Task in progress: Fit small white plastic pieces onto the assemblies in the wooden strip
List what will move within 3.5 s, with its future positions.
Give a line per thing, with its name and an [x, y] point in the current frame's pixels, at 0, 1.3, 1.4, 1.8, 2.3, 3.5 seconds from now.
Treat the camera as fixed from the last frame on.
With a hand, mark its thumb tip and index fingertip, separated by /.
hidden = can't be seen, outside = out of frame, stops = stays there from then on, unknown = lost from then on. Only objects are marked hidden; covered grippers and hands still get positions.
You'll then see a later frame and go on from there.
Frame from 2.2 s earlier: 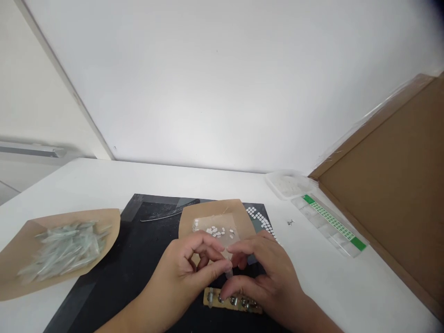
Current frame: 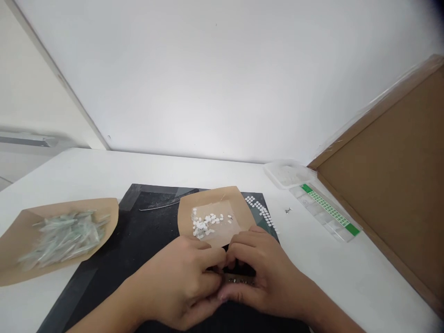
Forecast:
left hand: [225, 297]/[219, 292] [227, 286]/[214, 285] [230, 293]/[216, 287] [230, 301]/[218, 285] [226, 299]/[218, 278] [223, 292]/[216, 280]
right hand: [215, 306]/[235, 273] [253, 233]/[247, 224] [252, 232]/[247, 224] [248, 228]/[246, 226] [266, 291]/[260, 273] [257, 309]/[259, 275]

